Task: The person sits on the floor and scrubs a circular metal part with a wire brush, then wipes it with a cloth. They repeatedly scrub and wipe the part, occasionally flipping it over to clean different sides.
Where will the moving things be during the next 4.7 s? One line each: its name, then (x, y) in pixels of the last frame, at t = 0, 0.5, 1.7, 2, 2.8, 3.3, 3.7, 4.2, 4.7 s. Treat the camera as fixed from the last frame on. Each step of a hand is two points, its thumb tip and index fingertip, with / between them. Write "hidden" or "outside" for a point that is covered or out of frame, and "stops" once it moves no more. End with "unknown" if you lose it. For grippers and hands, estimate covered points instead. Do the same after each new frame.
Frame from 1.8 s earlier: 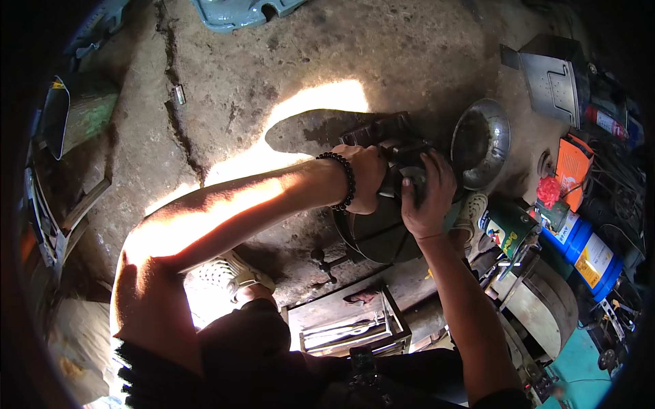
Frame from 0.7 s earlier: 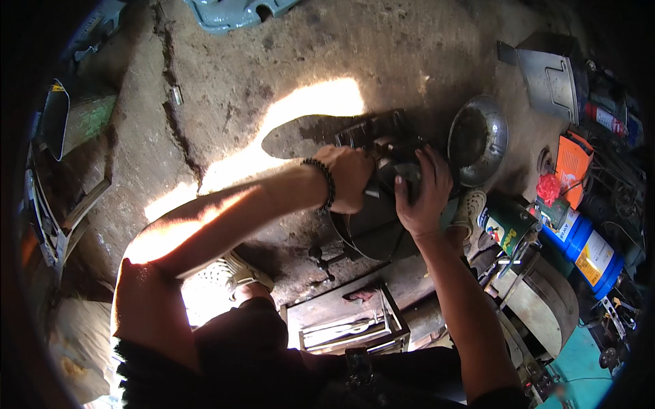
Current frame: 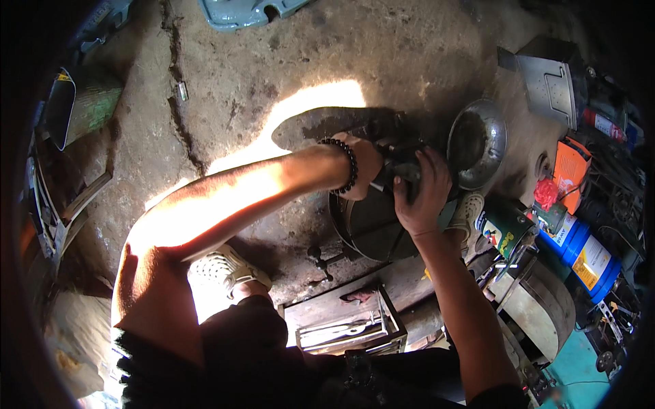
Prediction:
flat gray rectangular sharpening stone: (374, 178) (361, 189) (368, 181) (368, 179) (352, 164) (358, 160) (358, 155) (351, 164) (360, 154)
left hand: (349, 183)/(355, 168) (339, 194)/(351, 178) (355, 184)/(376, 157) (352, 186)/(376, 157) (343, 202)/(363, 166) (343, 196)/(370, 165) (344, 188)/(373, 162) (335, 196)/(365, 170) (345, 190)/(378, 154)

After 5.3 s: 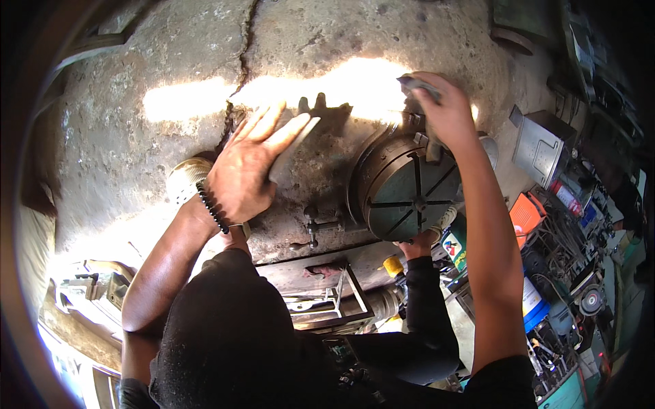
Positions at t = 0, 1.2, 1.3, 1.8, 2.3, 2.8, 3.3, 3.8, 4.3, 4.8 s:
flat gray rectangular sharpening stone: (290, 146) (270, 134) (274, 136) (254, 123) (261, 134) (240, 137) (173, 132) (194, 114) (225, 92) (268, 68)
dirty gray cloth: (420, 90) (401, 137) (392, 146) (379, 168) (390, 233) (458, 153) (457, 153) (456, 155) (464, 155) (461, 145)
left hand: (263, 173)/(307, 114) (240, 163)/(285, 107) (242, 163)/(287, 108) (226, 148)/(271, 94) (230, 160)/(275, 107) (213, 162)/(260, 109) (181, 148)/(194, 102) unknown
right hand: (417, 92)/(415, 80) (412, 143)/(412, 129) (392, 150)/(394, 138) (382, 175)/(385, 165) (390, 247)/(389, 230) (456, 161)/(461, 158) (452, 163)/(458, 158) (445, 168)/(459, 161) (457, 170)/(468, 163) (447, 153)/(452, 149)

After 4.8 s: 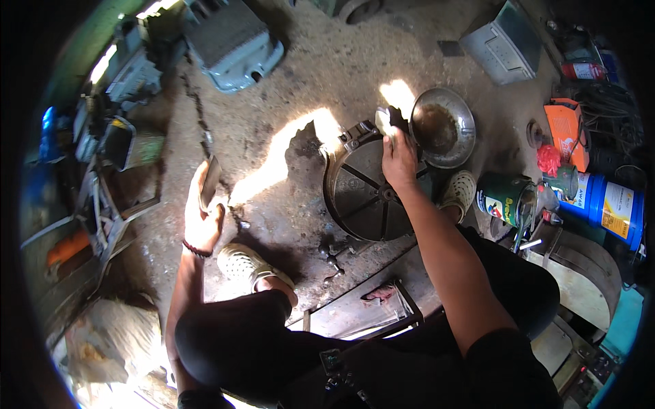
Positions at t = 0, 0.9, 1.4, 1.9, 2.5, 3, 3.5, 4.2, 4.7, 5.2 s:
flat gray rectangular sharpening stone: (210, 182) outside (195, 384) outside (376, 189) (364, 199) (437, 206) (469, 145) (450, 141) (453, 112)
dirty gray cloth: (387, 122) (438, 182) (367, 186) (400, 221) (557, 184) (477, 204) (465, 220) stops
left hand: (217, 210)/(205, 164) outside/(446, 395) (184, 391)/(200, 380) unknown
right hand: (385, 137)/(391, 130) (452, 190)/(454, 181) (368, 213)/(358, 193) (417, 237)/(410, 224) (555, 207)/(557, 185) (493, 221)/(488, 208) (461, 228)/(454, 204) (471, 150)/(468, 140) (458, 143)/(450, 133) (457, 122)/(453, 108)

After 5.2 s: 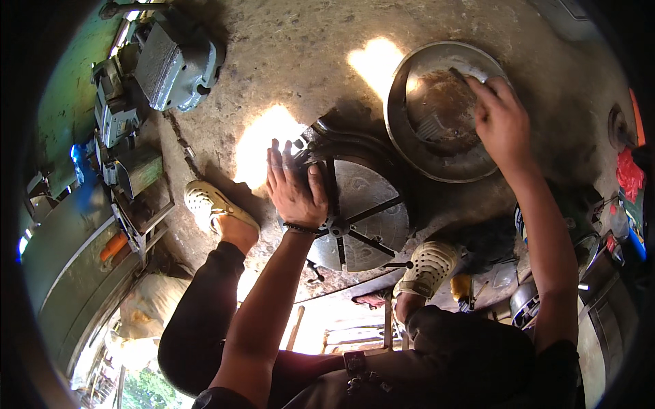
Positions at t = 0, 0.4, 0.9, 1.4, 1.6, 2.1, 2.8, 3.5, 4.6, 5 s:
flat gray rectangular sharpening stone: (469, 86) (455, 106) (464, 105) (463, 102) (467, 106) (485, 114) (354, 157) (329, 165) (348, 159) (329, 167)
left hand: (314, 166)/(286, 140) (315, 166)/(292, 140) (310, 139)/(318, 142) (328, 141)/(329, 139) (273, 136)/(278, 128) (275, 175)/(262, 165) (285, 175)/(274, 164) (284, 171)/(272, 160) (284, 170)/(272, 160) (290, 171)/(275, 161)
right hand: (479, 103)/(468, 79) (460, 121)/(446, 98) (472, 128)/(457, 101) (472, 125)/(456, 96) (474, 124)/(461, 95) (490, 122)/(474, 90) (352, 166)/(337, 157) (327, 168)/(320, 159) (334, 165)/(333, 156) (322, 168)/(328, 161)

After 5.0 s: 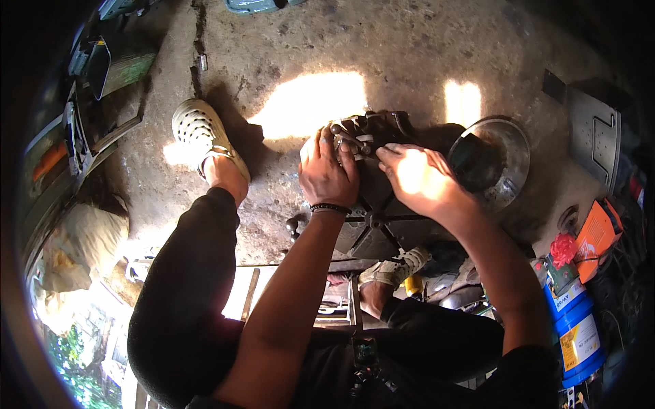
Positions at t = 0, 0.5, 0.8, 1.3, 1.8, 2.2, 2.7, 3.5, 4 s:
flat gray rectangular sharpening stone: (391, 164) (395, 162) (389, 162) (396, 170) (390, 172) (420, 180) (390, 174) (384, 172) (418, 182)
right hand: (388, 163)/(389, 156) (394, 163)/(392, 154) (393, 167)/(390, 156) (387, 173)/(392, 149) (381, 185)/(393, 152) (393, 191)/(405, 157) (377, 187)/(393, 154) (370, 190)/(390, 155) (388, 190)/(402, 158)

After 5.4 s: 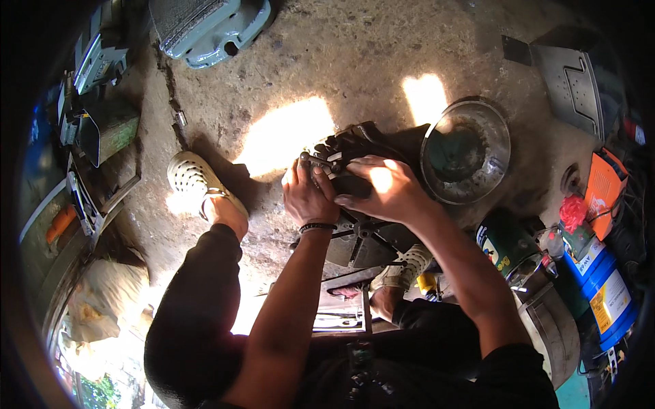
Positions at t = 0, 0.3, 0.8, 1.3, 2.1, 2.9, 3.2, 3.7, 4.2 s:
flat gray rectangular sharpening stone: (353, 185) (354, 185) (375, 187) (425, 214) (410, 214) (395, 183) (404, 191) (388, 177) (412, 196)
left hand: (316, 169)/(302, 156) (315, 169)/(301, 155) (312, 168)/(298, 154) (308, 167)/(295, 154) (299, 166)/(291, 156) (303, 152)/(289, 142) (304, 154)/(291, 145) (309, 154)/(299, 145) (306, 154)/(297, 150)
right hand: (347, 203)/(360, 163) (346, 202)/(358, 165) (356, 203)/(364, 165) (399, 223)/(399, 175) (395, 219)/(402, 184) (381, 195)/(384, 158) (388, 202)/(390, 164) (384, 196)/(388, 157) (394, 203)/(398, 166)

